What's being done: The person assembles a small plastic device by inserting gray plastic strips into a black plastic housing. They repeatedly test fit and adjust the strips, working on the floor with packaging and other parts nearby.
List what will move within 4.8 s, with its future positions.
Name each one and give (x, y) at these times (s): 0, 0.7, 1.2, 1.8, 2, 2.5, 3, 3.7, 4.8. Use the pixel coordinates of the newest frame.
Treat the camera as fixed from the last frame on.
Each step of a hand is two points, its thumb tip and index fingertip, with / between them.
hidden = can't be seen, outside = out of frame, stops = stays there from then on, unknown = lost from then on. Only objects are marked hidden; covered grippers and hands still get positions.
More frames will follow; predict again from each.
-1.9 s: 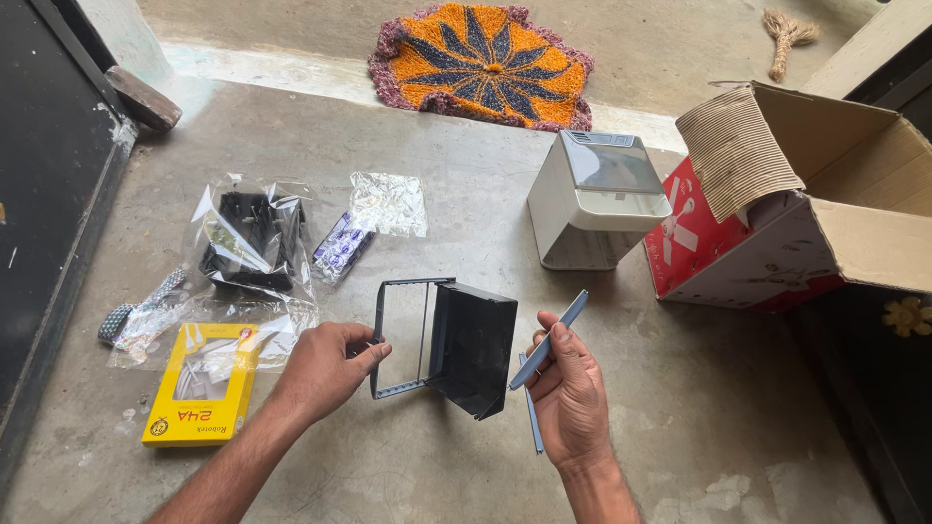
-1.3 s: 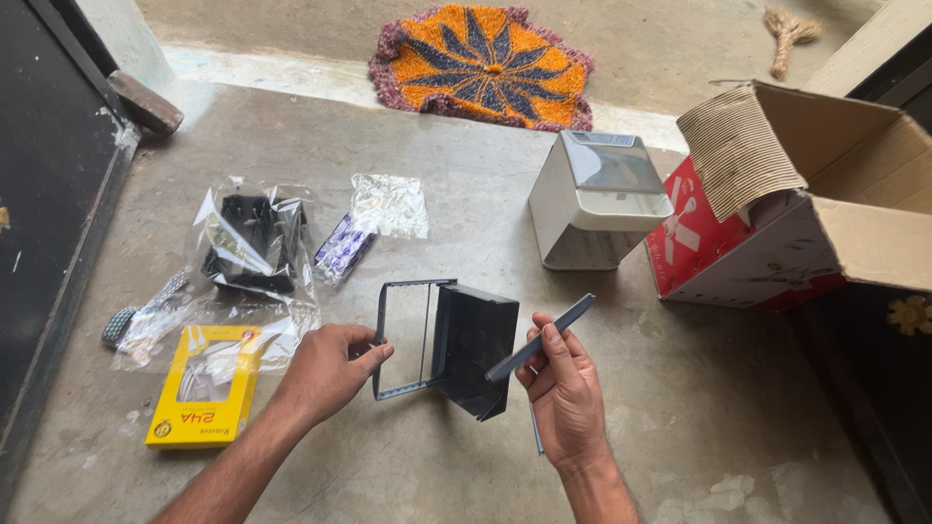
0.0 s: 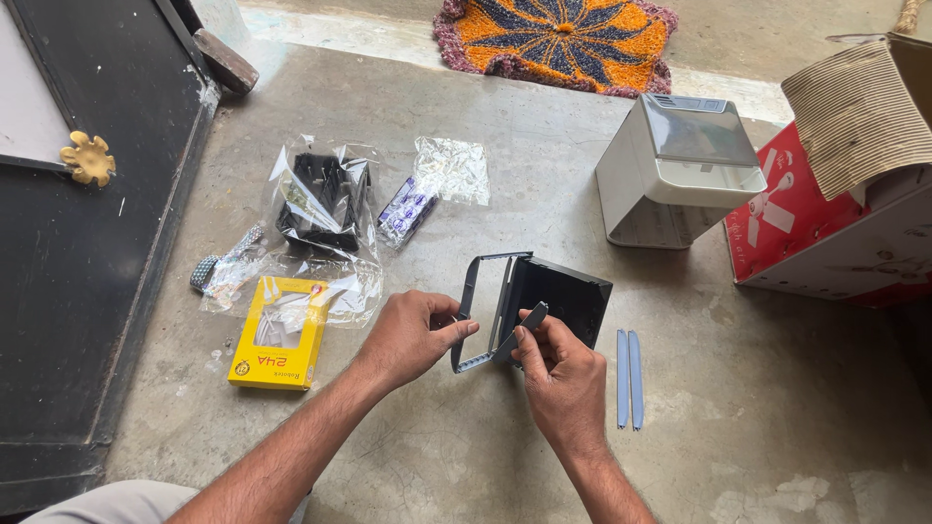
black plastic housing with gray frame: (527, 306) (496, 331) (487, 349) (494, 336) (481, 322) (474, 320) (483, 319) stops
gray plastic strip: (521, 330) (522, 326) (522, 325) (543, 321) (562, 312) (575, 329) (521, 366) (509, 371) (488, 353)
left hand: (469, 329)/(459, 326) (472, 325)/(460, 336) (463, 301)/(454, 326) (468, 347)/(471, 318) (474, 353)/(462, 327) (417, 341)/(430, 319) (425, 348)/(434, 337) (419, 333)/(405, 348) (451, 362)/(455, 377)
right hand: (521, 334)/(521, 323) (521, 336)/(528, 307) (501, 348)/(511, 318) (523, 347)/(517, 321) (533, 352)/(547, 285) (564, 331)/(537, 305) (525, 357)/(504, 367) (510, 362)/(495, 371) (513, 354)/(502, 365)

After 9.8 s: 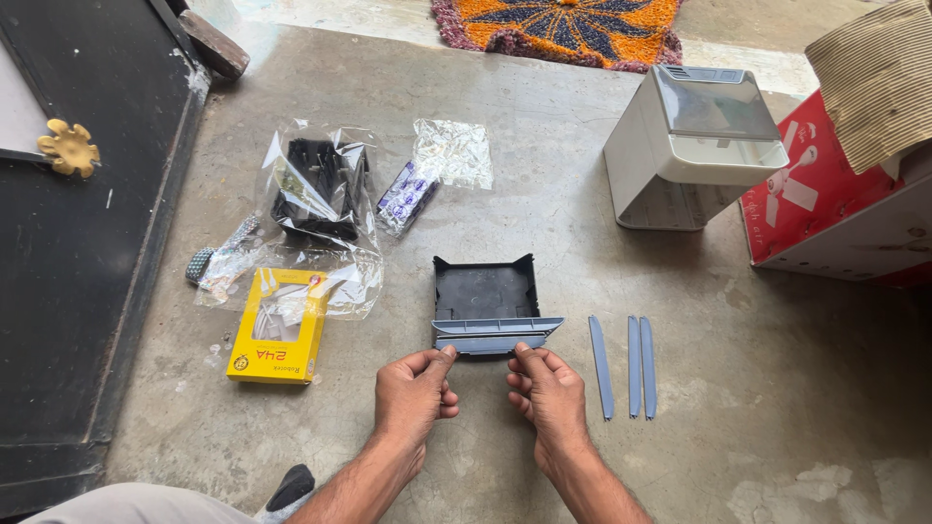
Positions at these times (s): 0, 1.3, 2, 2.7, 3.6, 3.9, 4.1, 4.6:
black plastic housing with gray frame: (489, 304) (489, 304) (525, 325) (529, 303) (518, 262) (519, 297) (523, 295) (526, 300)
gray plastic strip: (491, 344) (502, 359) (537, 367) (520, 344) (560, 313) (530, 299) (518, 289) (518, 287)
left hand: (451, 353)/(456, 361) (442, 353)/(446, 369) (464, 349)/(471, 336) (485, 335)/(488, 319) (455, 292)/(456, 280) (449, 306)/(454, 305) (454, 306)/(459, 303) (456, 307)/(461, 303)
right hand: (520, 350)/(515, 364) (512, 358)/(501, 365) (541, 369)/(533, 372) (524, 346)/(516, 352) (566, 318)/(553, 309) (540, 301)/(530, 298) (529, 291)/(528, 283) (528, 285)/(539, 285)

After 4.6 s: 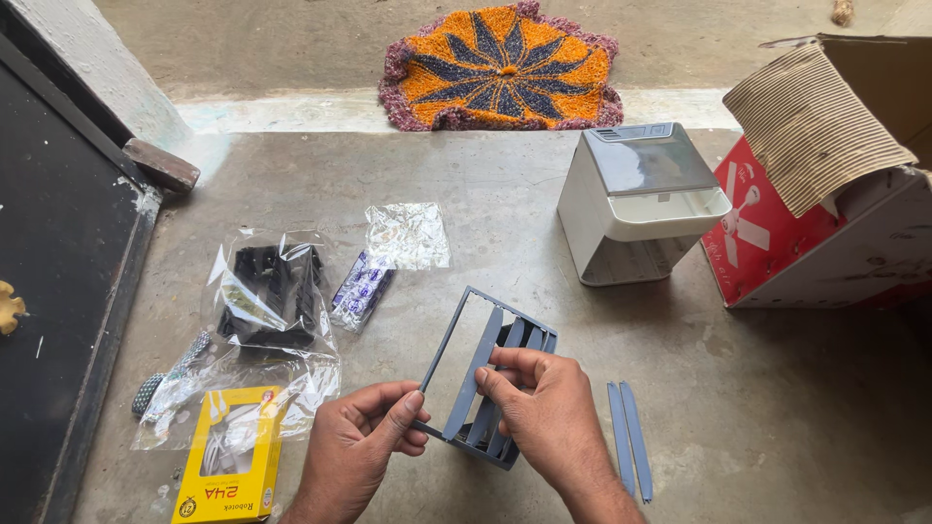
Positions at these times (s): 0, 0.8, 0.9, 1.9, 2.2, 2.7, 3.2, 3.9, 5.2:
black plastic housing with gray frame: (489, 378) (491, 378) (490, 377) (470, 404) (477, 404) (471, 407) (471, 405) (479, 404) (473, 419)
gray plastic strip: (473, 373) (476, 369) (477, 368) (578, 352) (577, 368) (572, 378) (569, 375) (571, 362) (524, 359)
left hand: (413, 402)/(422, 392) (416, 401)/(426, 393) (418, 400)/(426, 394) (386, 395)/(399, 387) (383, 398)/(399, 385) (379, 396)/(394, 384) (382, 394)/(397, 387) (386, 397)/(399, 385) (383, 383)/(404, 372)
right hand: (480, 372)/(496, 365) (487, 369)/(499, 365) (487, 367)/(498, 363) (598, 347)/(583, 343) (598, 363)/(581, 364) (592, 374)/(578, 371) (590, 375)/(572, 370) (592, 364)/(580, 359) (528, 363)/(529, 369)

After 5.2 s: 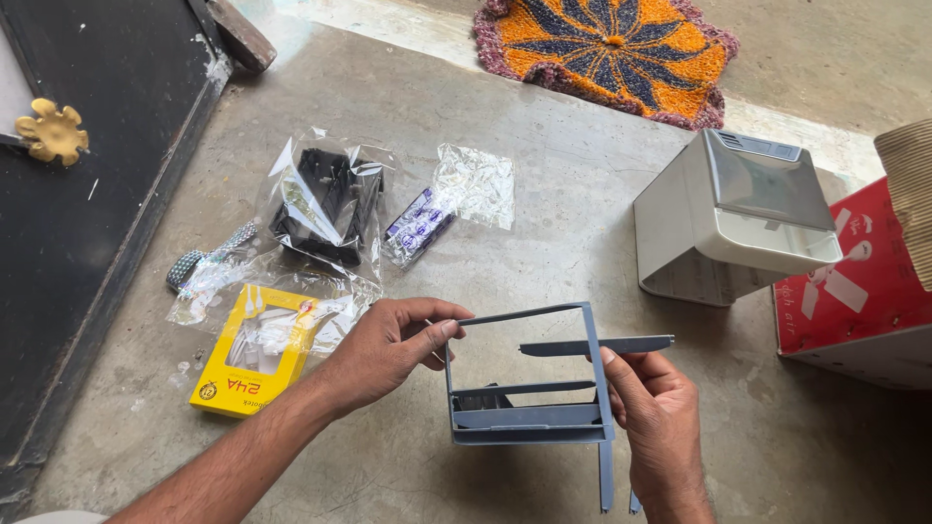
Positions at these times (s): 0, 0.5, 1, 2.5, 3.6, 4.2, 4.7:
black plastic housing with gray frame: (524, 390) (523, 389) (522, 402) (513, 411) (523, 416) (522, 423) (520, 416)
gray plastic strip: (597, 346) (583, 349) (555, 353) (526, 354) (530, 373) (528, 393) (518, 384)
left hand: (451, 327)/(469, 322) (446, 322)/(464, 317) (453, 330)/(477, 320) (458, 359)/(480, 325) (468, 374)/(490, 338) (464, 362)/(482, 350) (462, 365)/(474, 350)
right hand: (604, 353)/(597, 358) (595, 359)/(586, 361) (568, 367)/(562, 377) (597, 384)/(614, 341) (569, 373)/(594, 344) (561, 391)/(587, 351) (546, 390)/(572, 352)

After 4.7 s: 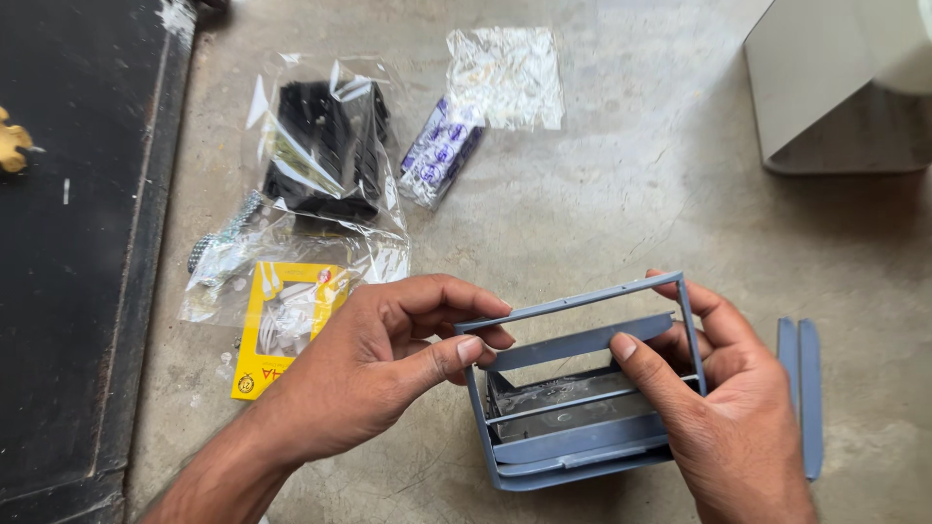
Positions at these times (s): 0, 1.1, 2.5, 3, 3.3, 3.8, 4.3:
black plastic housing with gray frame: (580, 396) (579, 391) (560, 401) (553, 392) stops
gray plastic strip: (580, 342) (579, 363) (560, 364) (565, 351) stops
left hand: (477, 349)/(499, 319) (472, 339)/(493, 313) (506, 359)/(527, 306) (509, 362)/(523, 304) (505, 360)/(521, 316) (492, 363)/(514, 311) (486, 364)/(512, 315)
right hand: (619, 348)/(656, 287) (636, 351)/(666, 287) (610, 351)/(641, 280) (658, 326)/(634, 275) (706, 303)/(641, 269) (661, 333)/(649, 288) (649, 323)/(648, 278)

